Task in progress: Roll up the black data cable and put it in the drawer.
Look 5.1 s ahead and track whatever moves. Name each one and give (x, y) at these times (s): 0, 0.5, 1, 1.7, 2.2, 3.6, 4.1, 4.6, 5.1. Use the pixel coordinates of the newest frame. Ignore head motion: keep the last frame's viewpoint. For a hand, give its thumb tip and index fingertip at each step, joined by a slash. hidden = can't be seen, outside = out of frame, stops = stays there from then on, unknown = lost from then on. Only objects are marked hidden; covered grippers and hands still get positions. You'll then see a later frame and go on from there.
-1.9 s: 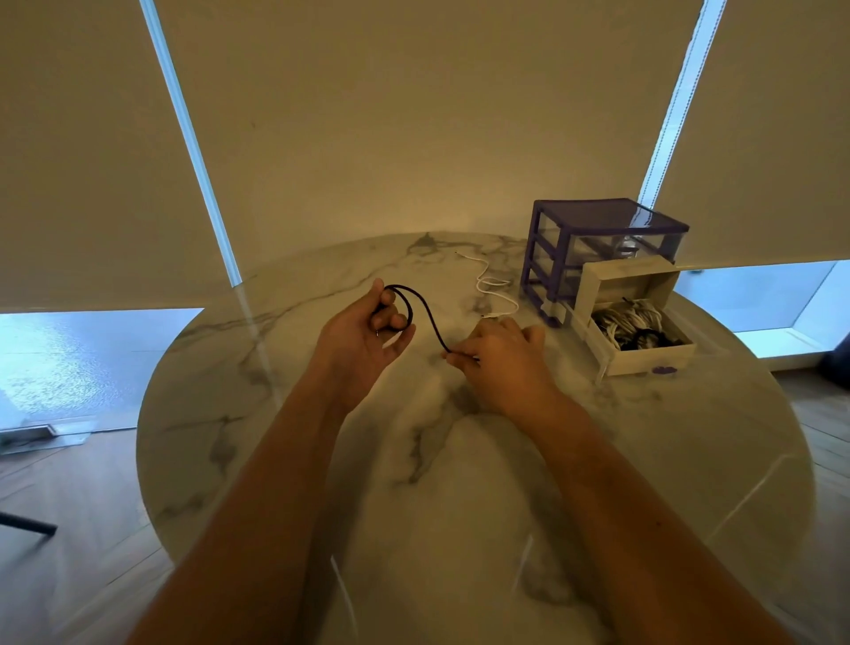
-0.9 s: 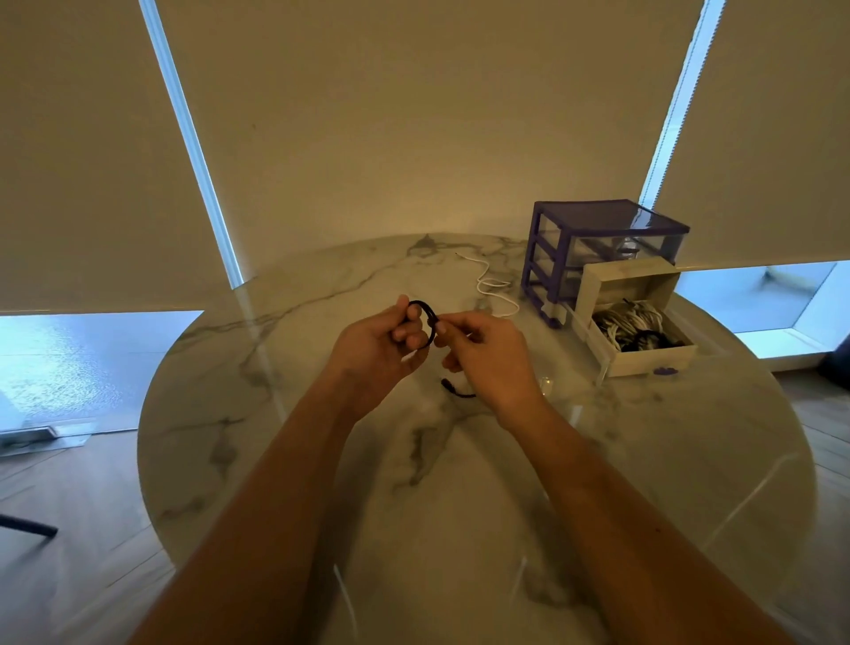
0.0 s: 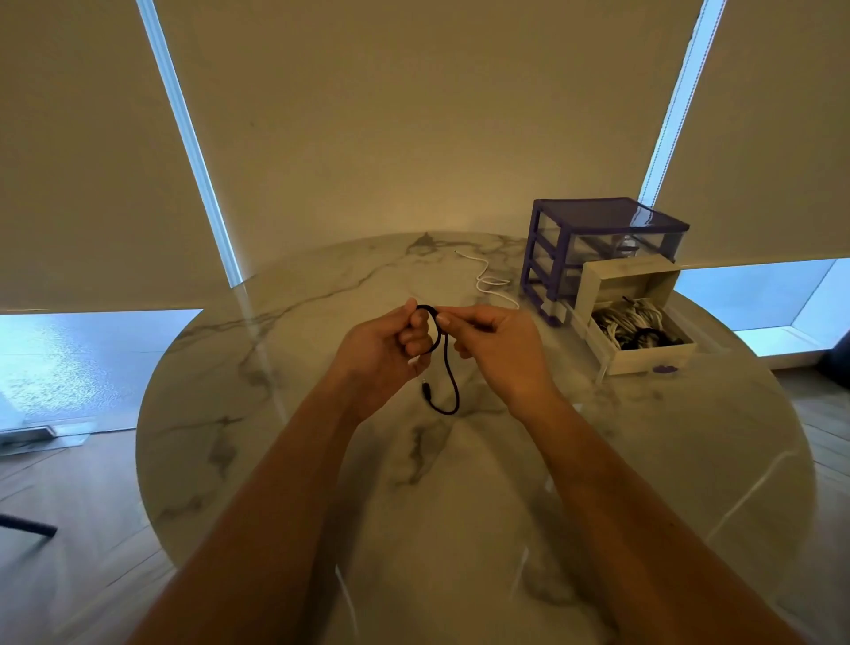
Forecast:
black data cable: (437, 335) (436, 334) (443, 340) (438, 340) (443, 335) (409, 312) (427, 312) (451, 321) (444, 320)
left hand: (415, 304)/(419, 326) (418, 301)/(424, 325) (414, 317)/(437, 320) (432, 335)/(438, 330) (433, 314)/(435, 324) (393, 300)/(396, 302) (406, 303)/(412, 305) (433, 313)/(440, 315) (427, 311)/(432, 314)
right hand: (443, 315)/(436, 305) (436, 322)/(433, 316) (452, 328)/(452, 328) (447, 331)/(448, 331) (447, 330)/(448, 330) (418, 373)/(415, 362) (482, 321)/(473, 303) (470, 319)/(459, 296) (433, 336)/(427, 316)

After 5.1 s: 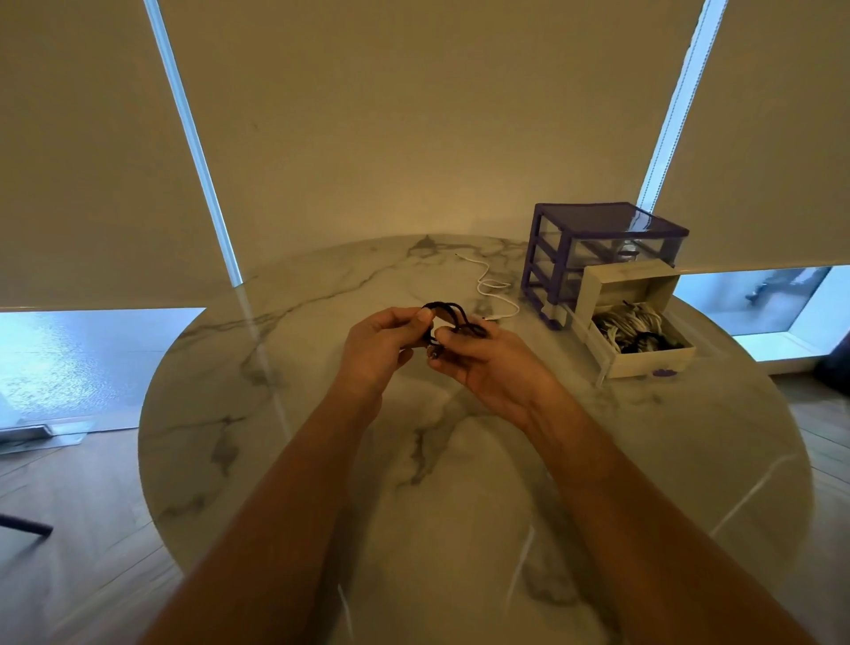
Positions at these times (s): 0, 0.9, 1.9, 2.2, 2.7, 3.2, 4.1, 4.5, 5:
black data cable: (448, 322) (393, 303) (446, 329) (437, 327) (426, 320) (453, 328) (452, 324) (422, 315) (411, 312)
left hand: (431, 312)/(435, 316) (378, 291)/(377, 291) (435, 317)/(448, 332) (420, 308)/(430, 320) (410, 305)/(418, 314) (438, 316)/(447, 320) (435, 315)/(444, 316) (404, 300)/(412, 301) (393, 302)/(408, 299)
right hand: (437, 338)/(430, 318) (441, 368)/(441, 341) (469, 316)/(459, 306) (470, 324)/(462, 310) (477, 322)/(470, 329) (495, 304)/(483, 299) (443, 333)/(449, 305) (436, 384)/(436, 344) (439, 400)/(431, 379)

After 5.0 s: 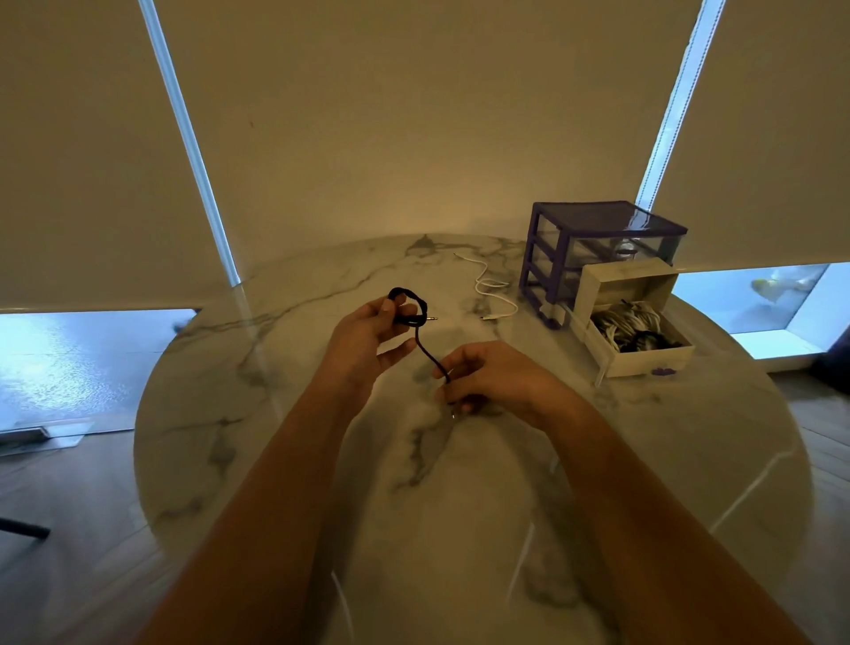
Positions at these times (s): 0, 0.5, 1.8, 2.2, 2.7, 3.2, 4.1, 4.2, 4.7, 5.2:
black data cable: (410, 311) (433, 323) (430, 338) (436, 344) (435, 335) (449, 337) (439, 335) (441, 335) (437, 329) (436, 343)
left hand: (392, 301)/(407, 298) (416, 314)/(425, 301) (424, 309)/(433, 323) (431, 319)/(438, 331) (422, 313)/(434, 324) (433, 314)/(445, 324) (423, 314)/(437, 316) (422, 316)/(438, 310) (422, 322)/(430, 321) (424, 323)/(443, 331)
right hand: (439, 400)/(430, 379) (418, 349)/(422, 351) (466, 328)/(460, 316) (470, 328)/(464, 316) (447, 330)/(439, 320) (436, 346)/(437, 334) (446, 367)/(434, 348) (445, 361)/(433, 345) (440, 357)/(440, 331) (448, 358)/(442, 336)

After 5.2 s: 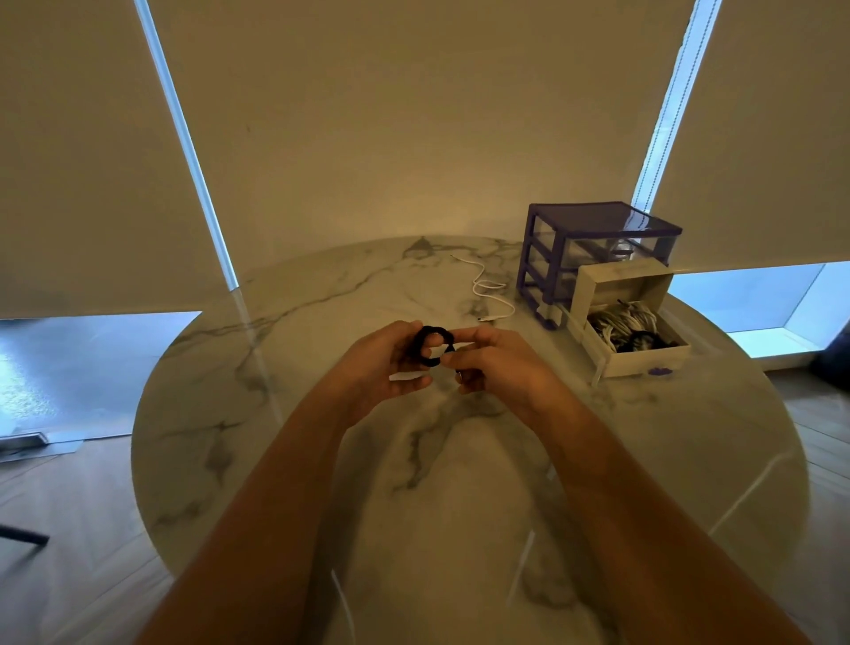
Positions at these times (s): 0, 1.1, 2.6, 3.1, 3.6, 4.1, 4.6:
black data cable: (432, 346) (430, 328) (524, 317) (647, 306) (642, 314) (647, 322) (630, 328)
left hand: (420, 326)/(438, 333) (415, 312)/(435, 319) (512, 324)/(511, 324) (640, 310)/(625, 307) (638, 318)/(623, 325) (609, 319)/(598, 313) (605, 323)/(585, 317)
right hand: (443, 360)/(437, 338) (446, 340)/(431, 338) (529, 326)/(537, 313) (656, 306)/(659, 293) (649, 316)/(652, 305) (660, 324)/(661, 309) (640, 324)/(649, 304)

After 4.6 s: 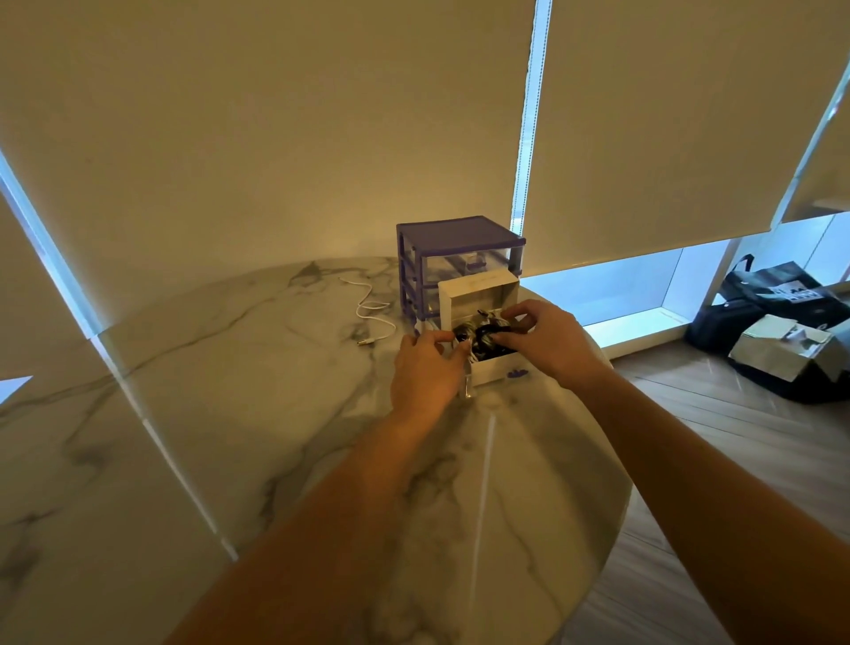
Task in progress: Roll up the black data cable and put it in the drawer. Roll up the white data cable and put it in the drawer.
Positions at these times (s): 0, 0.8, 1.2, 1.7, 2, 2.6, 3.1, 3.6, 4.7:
white data cable: (372, 309) (372, 309) (372, 309) (368, 321) (356, 313) (320, 324) (298, 326) (308, 336) (310, 326)
left hand: (464, 335)/(450, 331) (414, 331)/(414, 330) (306, 342)/(311, 335) (299, 351)/(305, 346) (303, 354)/(306, 341) (278, 345)/(305, 355) (242, 310)/(268, 295) (291, 333)/(314, 338) (270, 320)/(290, 327)
right hand: (495, 332)/(504, 311) (451, 309)/(453, 307) (382, 342)/(375, 341) (353, 351)/(358, 345) (302, 346)/(308, 349) (328, 322)/(330, 331) (308, 341)/(314, 360) (298, 332)/(299, 355) (325, 320)/(325, 341)

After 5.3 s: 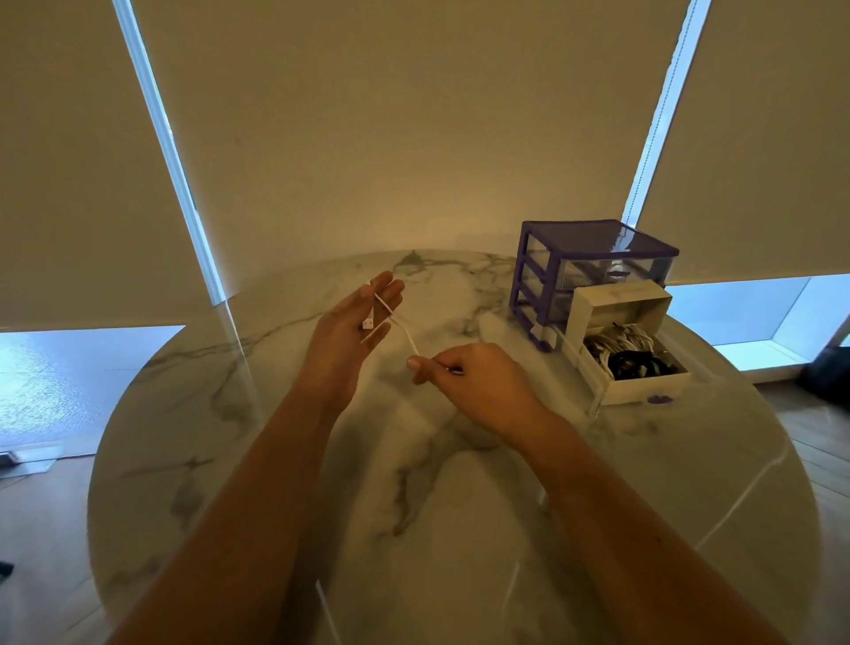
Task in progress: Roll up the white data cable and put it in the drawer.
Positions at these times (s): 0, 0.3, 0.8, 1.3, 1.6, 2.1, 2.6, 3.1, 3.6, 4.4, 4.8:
white data cable: (389, 317) (427, 328) (428, 338) (431, 342) (437, 342) (431, 343) (446, 348) (445, 344) (444, 346) (441, 358) (412, 322)
left hand: (370, 286)/(393, 276) (415, 317)/(441, 319) (410, 326)/(409, 341) (424, 319)/(435, 340) (431, 319)/(444, 342) (429, 318)/(432, 343) (421, 324)/(436, 333) (440, 337)/(448, 336) (434, 333)/(447, 345) (435, 344)/(441, 348) (394, 314)/(405, 314)
right hand: (411, 356)/(417, 379) (447, 319)/(433, 336) (458, 329)/(441, 329) (451, 327)/(442, 323) (459, 320)/(453, 316) (440, 331)/(433, 328) (461, 339)/(459, 337) (455, 340)/(451, 341) (457, 341)/(452, 342) (453, 347)/(446, 349) (461, 361)/(453, 355)

